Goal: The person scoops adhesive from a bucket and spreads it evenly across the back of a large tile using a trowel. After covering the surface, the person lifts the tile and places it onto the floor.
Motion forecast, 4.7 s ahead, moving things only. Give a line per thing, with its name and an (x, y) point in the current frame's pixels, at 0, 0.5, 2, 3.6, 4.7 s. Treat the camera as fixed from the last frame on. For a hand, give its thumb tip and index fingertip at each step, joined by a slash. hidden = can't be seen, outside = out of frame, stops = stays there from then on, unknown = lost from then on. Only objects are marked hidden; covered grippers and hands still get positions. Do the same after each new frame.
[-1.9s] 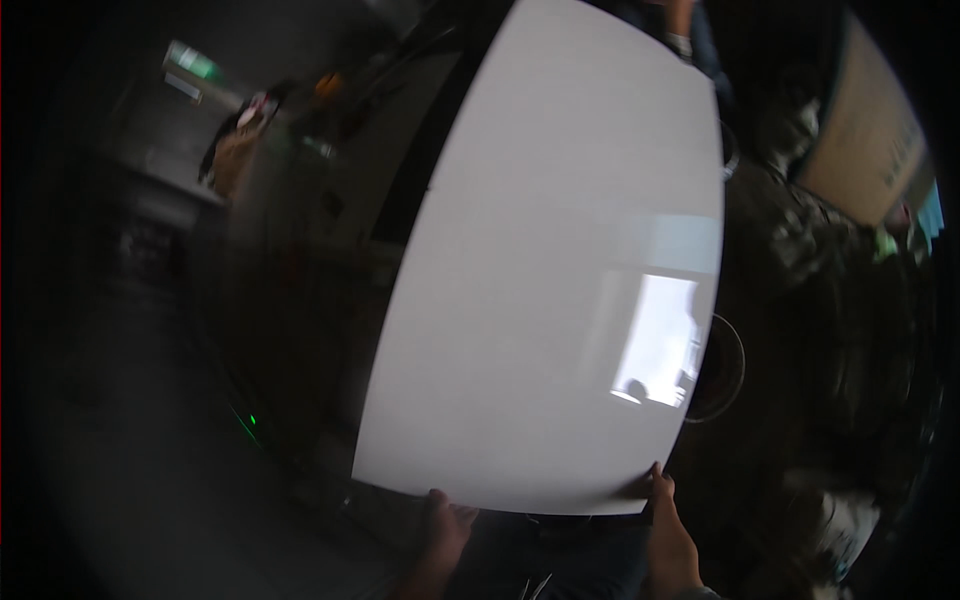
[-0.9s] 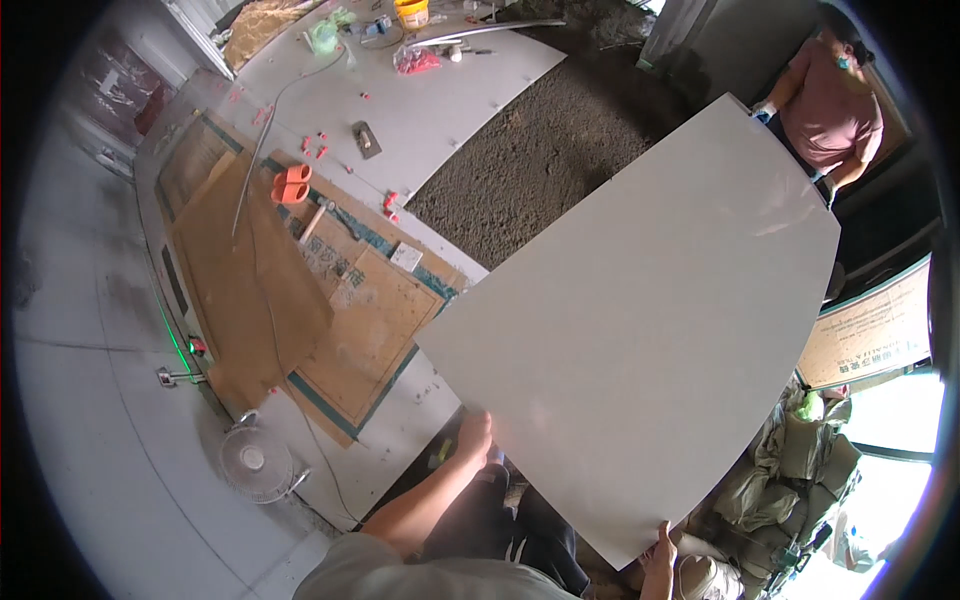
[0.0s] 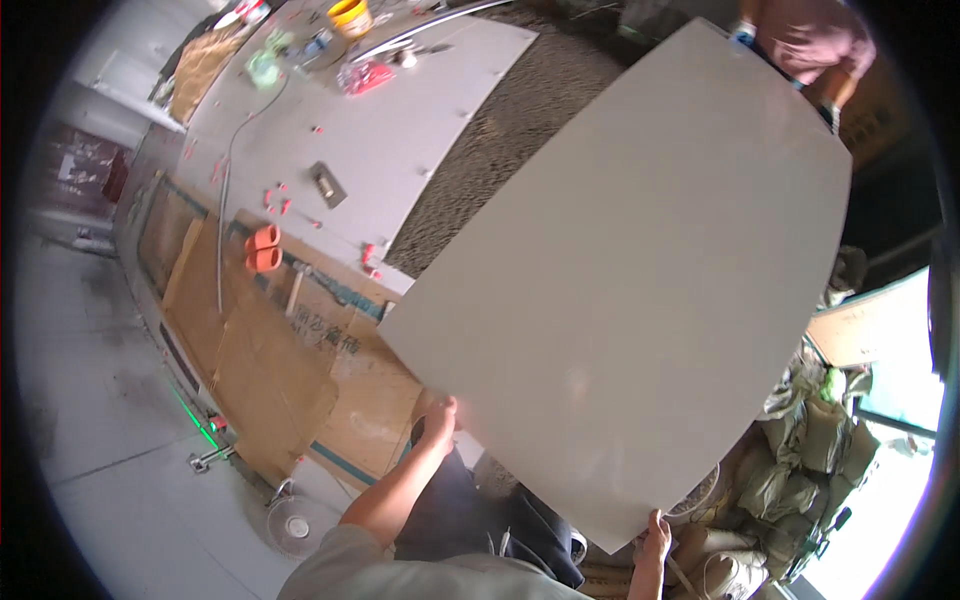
large light-gray floor tile: (642, 280) (574, 251) (540, 214) (535, 213) (520, 229)
left hand: (448, 395)/(449, 398) (398, 334)/(402, 342) (433, 292)/(434, 300) (442, 292)/(436, 295) (442, 296)/(428, 305)
right hand: (656, 509)/(646, 516) (601, 470)/(589, 469) (597, 348)/(590, 354) (609, 329)/(602, 335) (592, 329)/(586, 333)

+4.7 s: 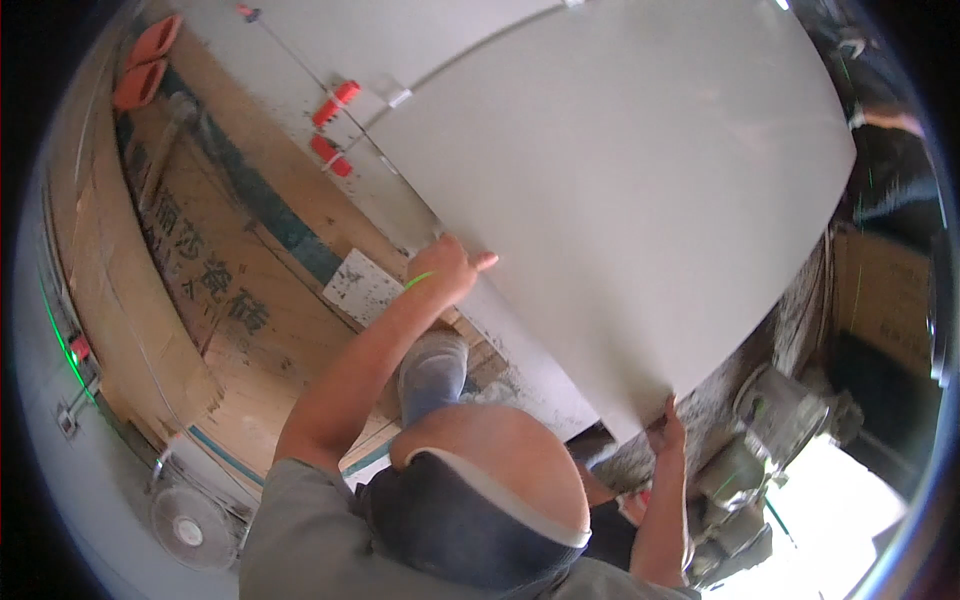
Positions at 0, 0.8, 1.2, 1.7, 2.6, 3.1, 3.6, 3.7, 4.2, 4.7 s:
large light-gray floor tile: (630, 172) (603, 195) (589, 178) (762, 141) stops
left hand: (502, 258)/(454, 248) (491, 236)/(437, 228) (487, 243)/(434, 238) (502, 268)/(451, 264) (620, 471)/(605, 440) (587, 548)/(584, 510) (762, 526)/(753, 502) (760, 511)/(743, 502) (821, 459)/(807, 472) unknown
right hand: (676, 398)/(659, 390) (656, 372)/(644, 377) (643, 370)/(632, 374) (687, 371)/(682, 381) (636, 524)/(639, 506) (626, 534)/(628, 522) (589, 588)/(586, 584) (593, 591)/(588, 588) (783, 520)/(779, 521) (835, 441)/(830, 443)

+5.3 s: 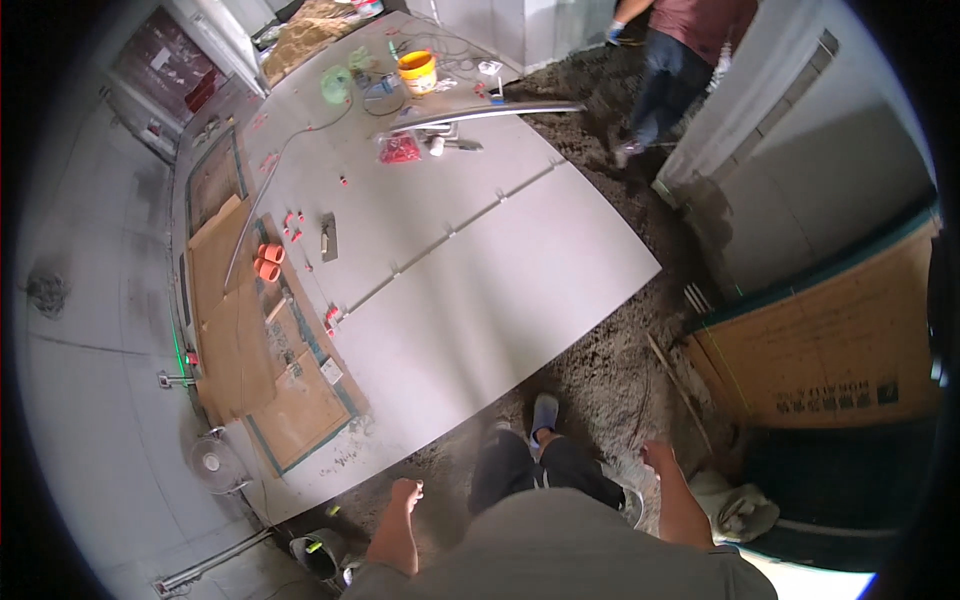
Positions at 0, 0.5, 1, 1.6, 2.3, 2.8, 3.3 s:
left hand: (420, 481)/(416, 484) (483, 460)/(472, 457) (463, 358)/(444, 347) (434, 276)/(412, 273) (402, 193)/(385, 197) (412, 187)/(395, 190) (413, 188)/(397, 190)
right hand: (642, 439)/(641, 446) (594, 382)/(606, 381) (533, 315)/(547, 301) (517, 223)/(529, 214) (516, 219)/(528, 208) (522, 223)/(533, 210) (461, 132)/(462, 134)

